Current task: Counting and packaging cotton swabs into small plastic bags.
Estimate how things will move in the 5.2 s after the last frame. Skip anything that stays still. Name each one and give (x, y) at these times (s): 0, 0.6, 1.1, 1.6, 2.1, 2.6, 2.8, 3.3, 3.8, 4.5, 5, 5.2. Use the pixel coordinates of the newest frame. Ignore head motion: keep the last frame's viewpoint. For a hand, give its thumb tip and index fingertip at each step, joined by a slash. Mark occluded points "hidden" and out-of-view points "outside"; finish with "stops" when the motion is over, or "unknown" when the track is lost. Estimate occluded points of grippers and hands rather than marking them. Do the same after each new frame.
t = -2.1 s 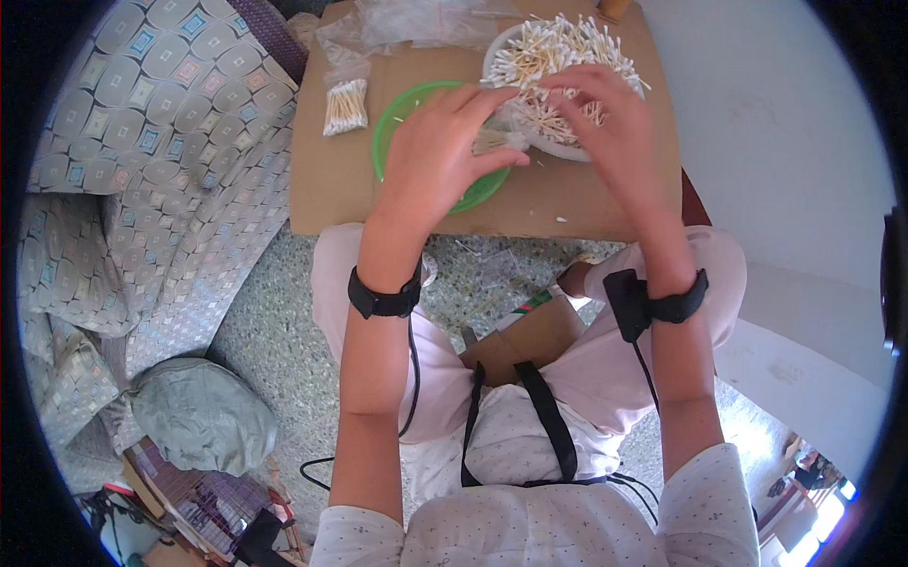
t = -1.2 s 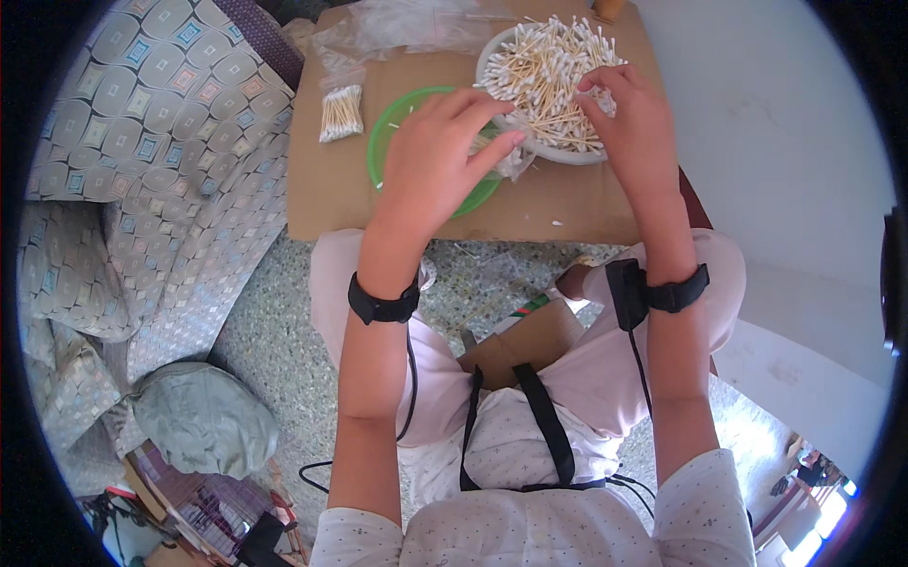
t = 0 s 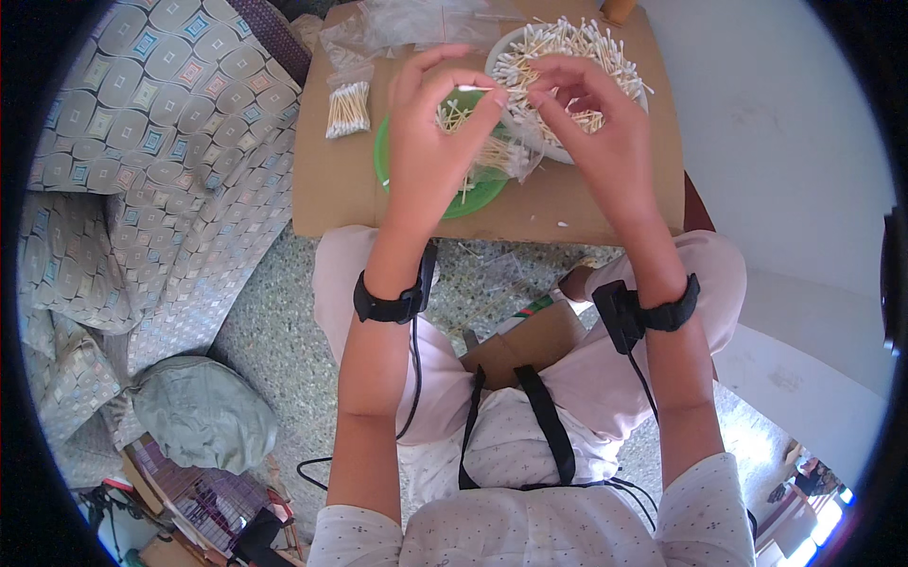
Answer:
clear plastic bag of cotton swabs: (508, 156) (508, 156) (508, 156) (508, 156) (523, 144) (520, 134) (511, 128) (511, 121) (507, 130) (514, 160) stops
wooden cotton swab: (508, 89) (506, 94) (509, 96) (544, 80) (554, 104) (550, 102) (561, 97) (528, 102) hidden hidden hidden hidden
wooden cotton swab: hidden hidden hidden hidden hidden hidden hidden hidden hidden (565, 89) (539, 97) (541, 95)
left hand: (506, 105)/(492, 94) (504, 111)/(495, 95) (500, 100)/(496, 87) (530, 111)/(514, 75) (531, 174)/(539, 110) (527, 158)/(517, 117) (531, 149)/(515, 111) (527, 144)/(505, 106) (526, 153)/(497, 114) (519, 127)/(507, 102) (530, 127)/(519, 115) (520, 119)/(512, 107)
right hand: (537, 97)/(541, 63) (512, 118)/(517, 106) (524, 110)/(530, 99) (550, 82)/(542, 63) (557, 107)/(565, 94) (554, 103)/(568, 90) (571, 96)/(585, 80) (534, 112)/(533, 102) (574, 102)/(568, 79) (568, 98)/(571, 91) (540, 96)/(538, 91) (545, 94)/(543, 87)

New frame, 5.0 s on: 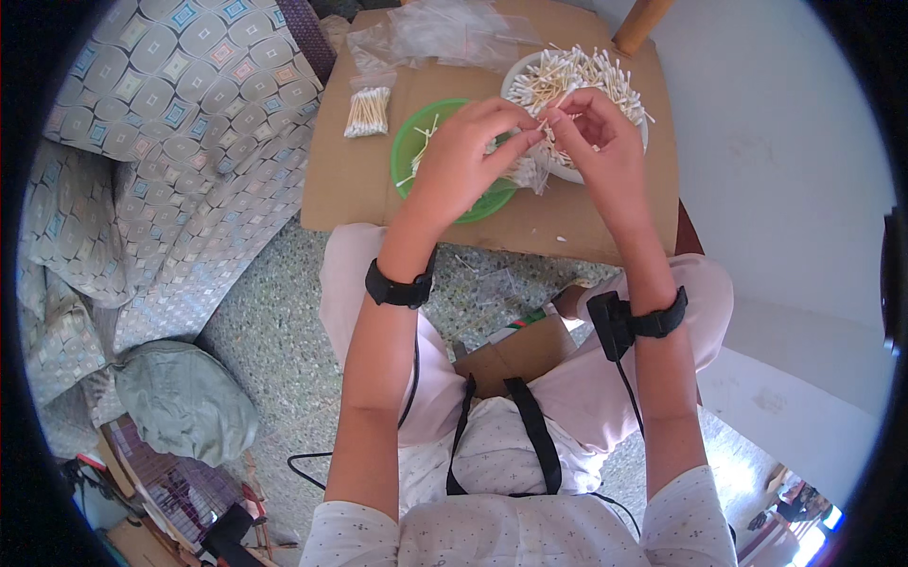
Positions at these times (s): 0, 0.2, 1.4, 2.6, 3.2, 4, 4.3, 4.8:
clear plastic bag of cotton swabs: (525, 170) (525, 170) (525, 170) (517, 150) (509, 151) (512, 178) stops
wooden cotton swab: (549, 116) (551, 114) (526, 97) (579, 105) (523, 142) hidden hidden hidden
wooden cotton swab: hidden hidden hidden hidden hidden hidden (571, 92) (552, 100)
left hand: (538, 143)/(529, 132) (530, 135)/(523, 123) (491, 105)/(484, 99) (527, 164)/(527, 114) (523, 158)/(523, 122) (528, 189)/(547, 125) (526, 146)/(526, 93) (532, 138)/(528, 124)
right hand: (551, 115)/(549, 111) (555, 114)/(554, 108) (547, 103)/(535, 89) (590, 103)/(597, 97) (524, 148)/(528, 139) (567, 138)/(569, 131) (575, 107)/(581, 98) (538, 117)/(539, 107)

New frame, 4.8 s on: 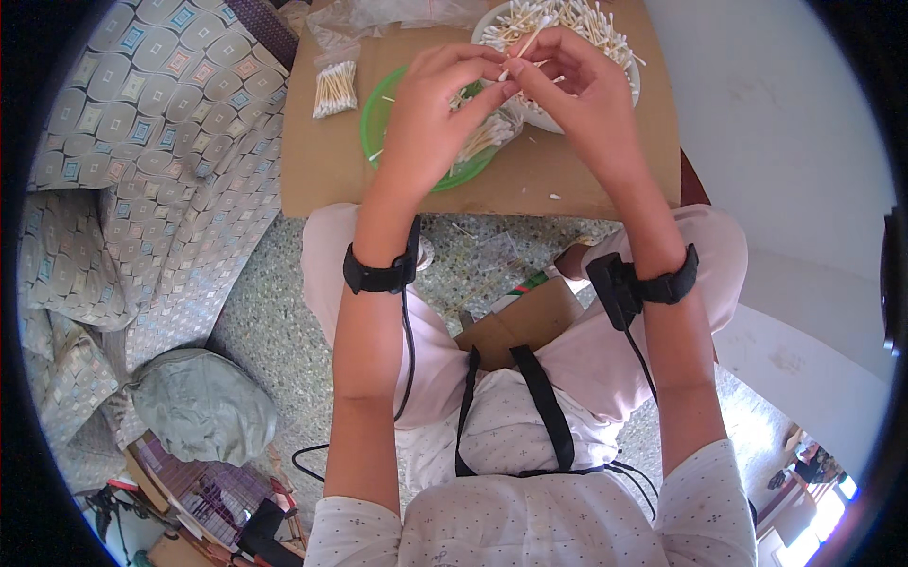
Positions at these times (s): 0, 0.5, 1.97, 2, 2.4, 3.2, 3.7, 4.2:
clear plastic bag of cotton swabs: (491, 130) (491, 130) (491, 130) (491, 130) (491, 130) (491, 130) (491, 130) (511, 141)
wooden cotton swab: (525, 48) (521, 43) (490, 63) (495, 61) (541, 64) (510, 60) (499, 60) (525, 63)
left hand: (508, 91)/(502, 77) (492, 73)/(497, 65) (470, 64)/(468, 55) (478, 69)/(478, 60) (532, 88)/(532, 88) (492, 74)/(491, 69) (488, 71)/(474, 58) (516, 157)/(519, 102)
right hand: (511, 67)/(511, 57) (533, 51)/(525, 41) (524, 84)/(522, 81) (530, 81)/(528, 78) (571, 67)/(567, 61) (540, 66)/(534, 55) (525, 63)/(513, 37) (528, 63)/(534, 58)

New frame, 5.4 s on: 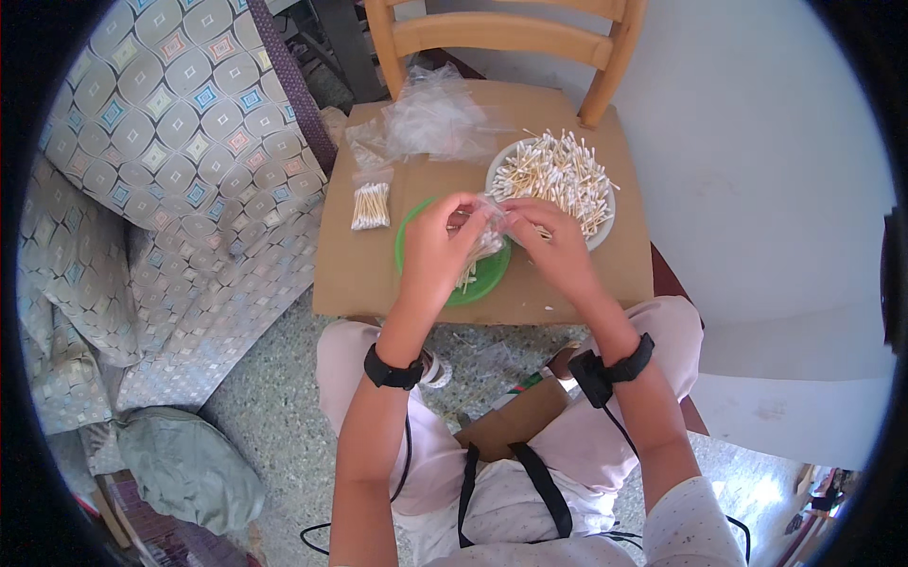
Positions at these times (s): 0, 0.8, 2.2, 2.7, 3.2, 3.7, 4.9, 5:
clear plastic bag of cotton swabs: (487, 230) (489, 205) (528, 198) (546, 208) (544, 211) (551, 220) stops
left hand: (484, 214)/(479, 203) (480, 194)/(467, 163) (499, 205)/(503, 173) (530, 228)/(525, 187) (503, 217)/(513, 204) (528, 245)/(517, 236) (521, 224)/(511, 220) (522, 225)/(511, 221)
right hand: (508, 226)/(505, 223) (492, 233)/(497, 218) (587, 206)/(545, 194) (585, 194)/(550, 173) (580, 201)/(555, 189) (589, 197)/(572, 193) (583, 202)/(570, 196) (582, 205)/(570, 199)

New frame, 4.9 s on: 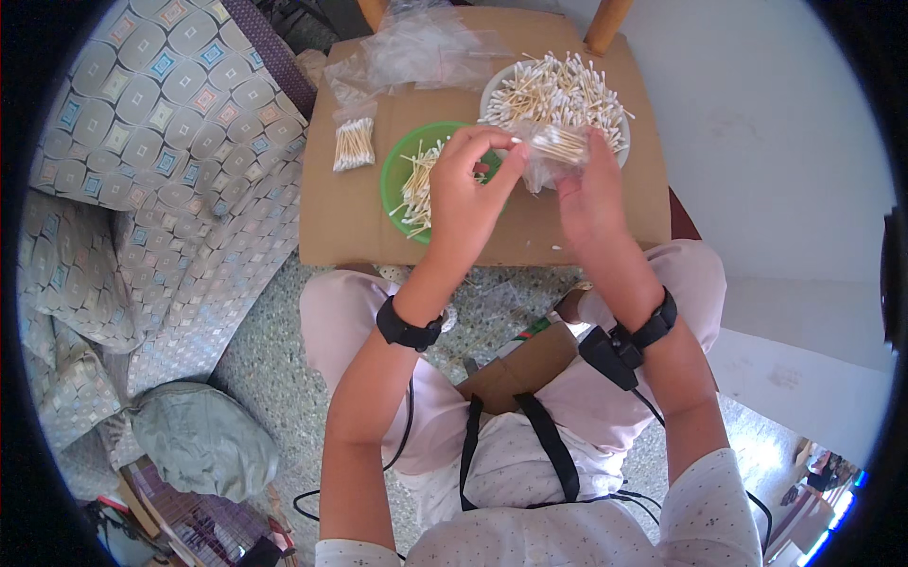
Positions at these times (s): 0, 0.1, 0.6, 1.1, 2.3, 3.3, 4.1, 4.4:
clear plastic bag of cotton swabs: (550, 152) (556, 153) (547, 151) (551, 150) (552, 151) (533, 137) (526, 133) (526, 134)
left hand: (524, 154)/(512, 150) (524, 154)/(512, 151) (529, 174)/(511, 162) (525, 164)/(510, 144) (523, 170)/(519, 153) (505, 148)/(491, 130) (506, 140)/(496, 116) (510, 142)/(505, 121)
right hand: (594, 131)/(579, 125) (593, 135)/(579, 128) (585, 125)/(561, 117) (589, 129)/(565, 120) (593, 124)/(559, 115) (569, 122)/(543, 112) (552, 124)/(532, 117) (553, 123)/(529, 119)

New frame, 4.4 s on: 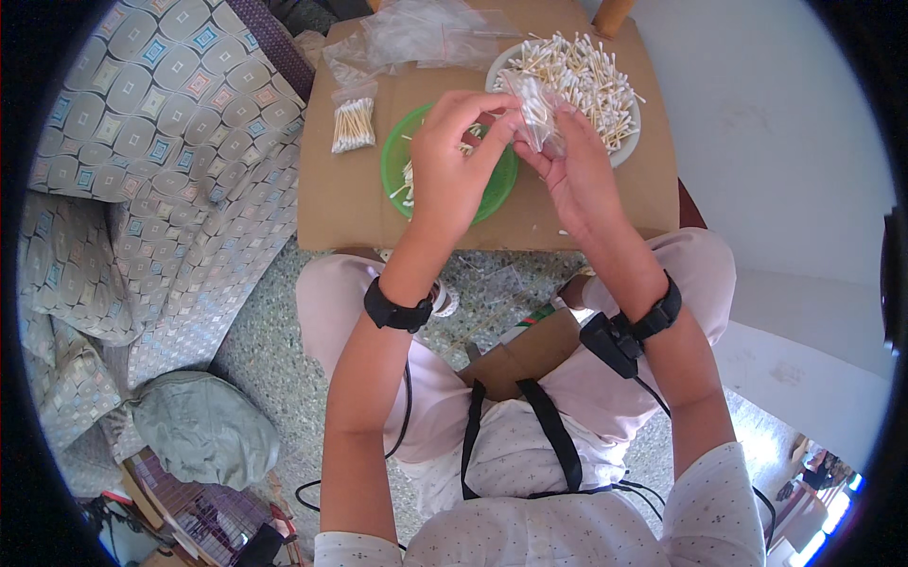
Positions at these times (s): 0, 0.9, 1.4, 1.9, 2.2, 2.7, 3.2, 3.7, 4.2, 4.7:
clear plastic bag of cotton swabs: (533, 115) (508, 116) (438, 116) (497, 151) (506, 156) stops
wooden cotton swab: hidden hidden hidden hidden hidden (558, 94) (526, 96) (496, 99) (521, 93) (564, 81)
left hand: (517, 123)/(512, 101) (468, 98)/(460, 72) (428, 94)/(428, 70) (503, 130)/(501, 104) (464, 96)/(470, 81) (498, 111)/(500, 98) (509, 116)/(501, 111) (492, 105)/(487, 94) (498, 112)/(497, 99) (541, 176)/(528, 95)
right hand: (561, 104)/(536, 100) (547, 106)/(518, 89) (555, 92)/(541, 83) (564, 132)/(563, 115) (571, 141)/(570, 143) (551, 103)/(553, 100) (531, 102)/(524, 93) (519, 119)/(516, 109) (538, 95)/(530, 75) (574, 75)/(577, 51)

